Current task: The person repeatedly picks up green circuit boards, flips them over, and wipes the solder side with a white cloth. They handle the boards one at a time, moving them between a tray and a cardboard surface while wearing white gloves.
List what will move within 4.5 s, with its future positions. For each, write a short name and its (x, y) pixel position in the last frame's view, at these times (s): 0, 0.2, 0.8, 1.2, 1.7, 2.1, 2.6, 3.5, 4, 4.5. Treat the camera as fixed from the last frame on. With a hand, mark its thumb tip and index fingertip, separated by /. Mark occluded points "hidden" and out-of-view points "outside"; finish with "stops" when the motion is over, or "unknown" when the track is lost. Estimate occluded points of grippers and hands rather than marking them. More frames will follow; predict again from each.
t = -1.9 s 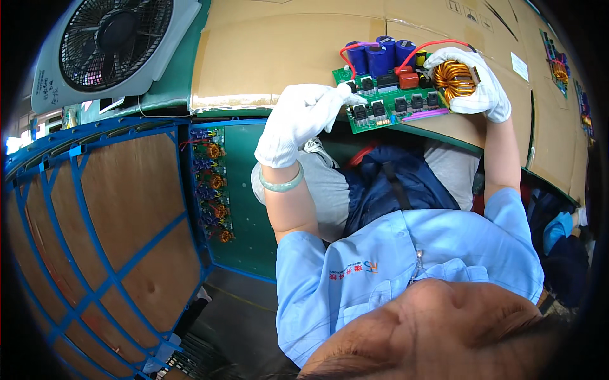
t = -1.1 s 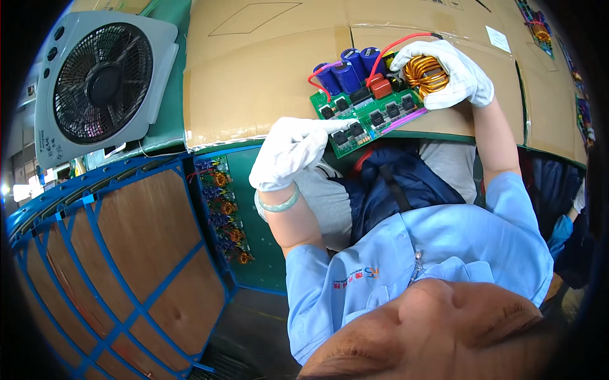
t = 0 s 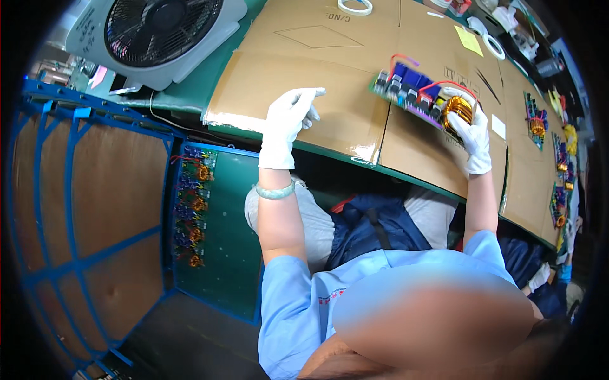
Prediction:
green circuit board with copper coil: (423, 98) (411, 92) (379, 107) (394, 135) (393, 137) (395, 136) (394, 138) (366, 100) stops
small flat metal blade: hidden hidden (443, 174) (460, 137) (452, 124) (451, 123) (456, 123) (460, 124) stops
left hand: (310, 89)/(320, 93) (326, 97)/(330, 96) (392, 154)/(399, 127) (348, 133)/(370, 118) (360, 142)/(370, 117) (373, 152)/(384, 122) (375, 144)/(377, 123) (359, 124)/(356, 106) (342, 104)/(360, 100) (350, 126)/(353, 107)
right hand: (445, 114)/(446, 92) (416, 118)/(436, 93) (429, 159)/(428, 144) (444, 127)/(448, 116) (437, 121)/(435, 111) (437, 119)/(435, 121) (443, 115)/(437, 113) (440, 129)/(430, 108) stops

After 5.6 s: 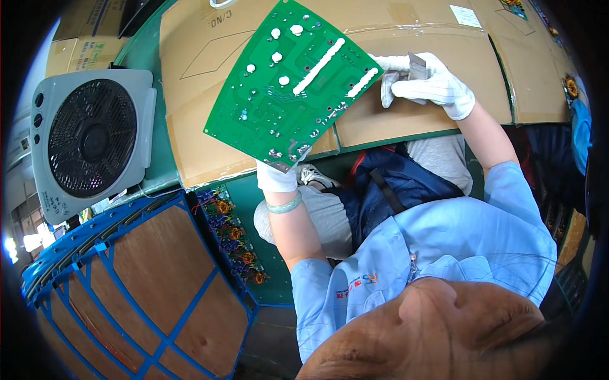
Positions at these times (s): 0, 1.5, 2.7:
small flat metal blade: (417, 67) (408, 73) (404, 71)
left hand: (303, 125)/(300, 107) (297, 112)/(296, 88) (260, 103)/(285, 81)
right hand: (395, 87)/(366, 60) (389, 76)/(367, 53) (384, 71)/(371, 48)

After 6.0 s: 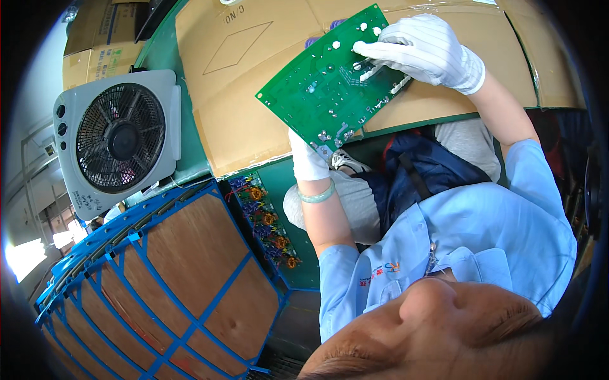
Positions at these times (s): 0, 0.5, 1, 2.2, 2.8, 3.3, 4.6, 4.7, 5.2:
small flat metal blade: (366, 63) (368, 62) (369, 61) (371, 71) (381, 87) (387, 87) (397, 135) (394, 132) (405, 112)
right hand: (393, 61)/(361, 49) (394, 60)/(362, 46) (392, 62)/(361, 50) (405, 70)/(377, 58) (399, 89)/(385, 78) (401, 93)/(396, 80) (408, 140)/(397, 126) (406, 138)/(394, 122) (407, 129)/(403, 111)

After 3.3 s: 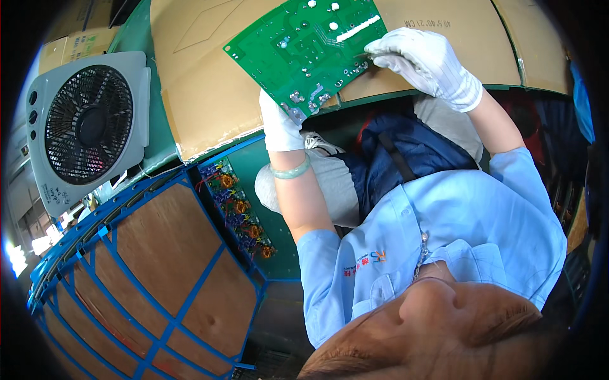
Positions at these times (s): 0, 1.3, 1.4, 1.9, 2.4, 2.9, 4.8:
green circuit board with copper coil: (309, 49) (311, 52) (310, 51) (311, 49) (313, 49) (312, 48) (222, 250)
small flat metal blade: (366, 55) (377, 107) (373, 104) (385, 84) (385, 85) (384, 85) hidden
left hand: (270, 65)/(289, 53) (273, 64)/(292, 52) (272, 65)/(293, 52) (270, 65)/(290, 54) (273, 71)/(292, 59) (272, 70)/(291, 58) (246, 239)/(238, 236)
right hand: (382, 61)/(376, 48) (388, 112)/(376, 97) (386, 110)/(373, 93) (387, 101)/(383, 83) (388, 102)/(388, 83) (387, 101)/(389, 85) (402, 44)/(411, 48)

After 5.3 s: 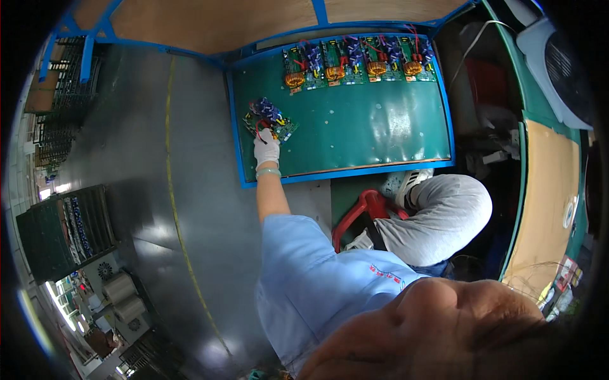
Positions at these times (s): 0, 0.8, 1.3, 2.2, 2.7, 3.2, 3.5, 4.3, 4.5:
green circuit board with copper coil: (269, 122) (256, 81) (253, 80) (251, 78) (264, 88) stops
green circuit board with copper coil: hidden hidden hidden hidden (511, 333) (511, 333) (512, 331) (537, 283) (532, 280)
left hand: (273, 133)/(266, 130) (259, 94)/(244, 94) (310, 122)/(293, 118) (246, 104)/(243, 104) (487, 124)/(488, 124) (520, 251)/(522, 245) (515, 243)/(514, 239) (528, 243)/(528, 239) (529, 263)/(535, 258)
right hand: (500, 294)/(497, 297) (510, 284)/(506, 289) (506, 295)/(501, 300) (501, 297)/(502, 294) (499, 298)/(502, 295) (497, 331)/(499, 333) (504, 323)/(509, 329) (513, 282)/(527, 281) (515, 280)/(523, 276)

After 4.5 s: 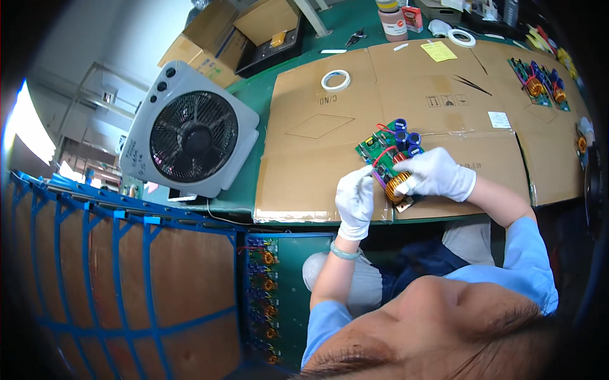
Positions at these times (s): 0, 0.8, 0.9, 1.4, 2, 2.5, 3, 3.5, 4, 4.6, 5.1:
green circuit board with copper coil: (393, 161) (418, 189) (421, 187) (423, 183) (430, 171) (428, 173) (419, 174) (421, 176) (432, 208) stops
small flat metal blade: hidden (436, 136) (440, 135) (451, 158) hidden hidden (463, 149) (468, 136) hidden hidden hidden
left hand: (374, 179)/(369, 167) (401, 214)/(409, 195) (397, 206)/(401, 186) (404, 189)/(406, 170) (405, 185)/(413, 177) (389, 187)/(395, 175) (396, 194)/(402, 177) (397, 192)/(387, 162) (414, 201)/(399, 176) (412, 208)/(403, 180) (415, 205)/(402, 182)
right hand: (404, 187)/(402, 165) (426, 141)/(434, 143) (429, 141)/(437, 142) (453, 164)/(443, 154) (457, 175)/(454, 174) (463, 170)/(461, 173) (461, 167)/(463, 170) (464, 156)/(455, 155) (431, 166)/(428, 161) (419, 184)/(429, 172) (430, 173)/(442, 167)

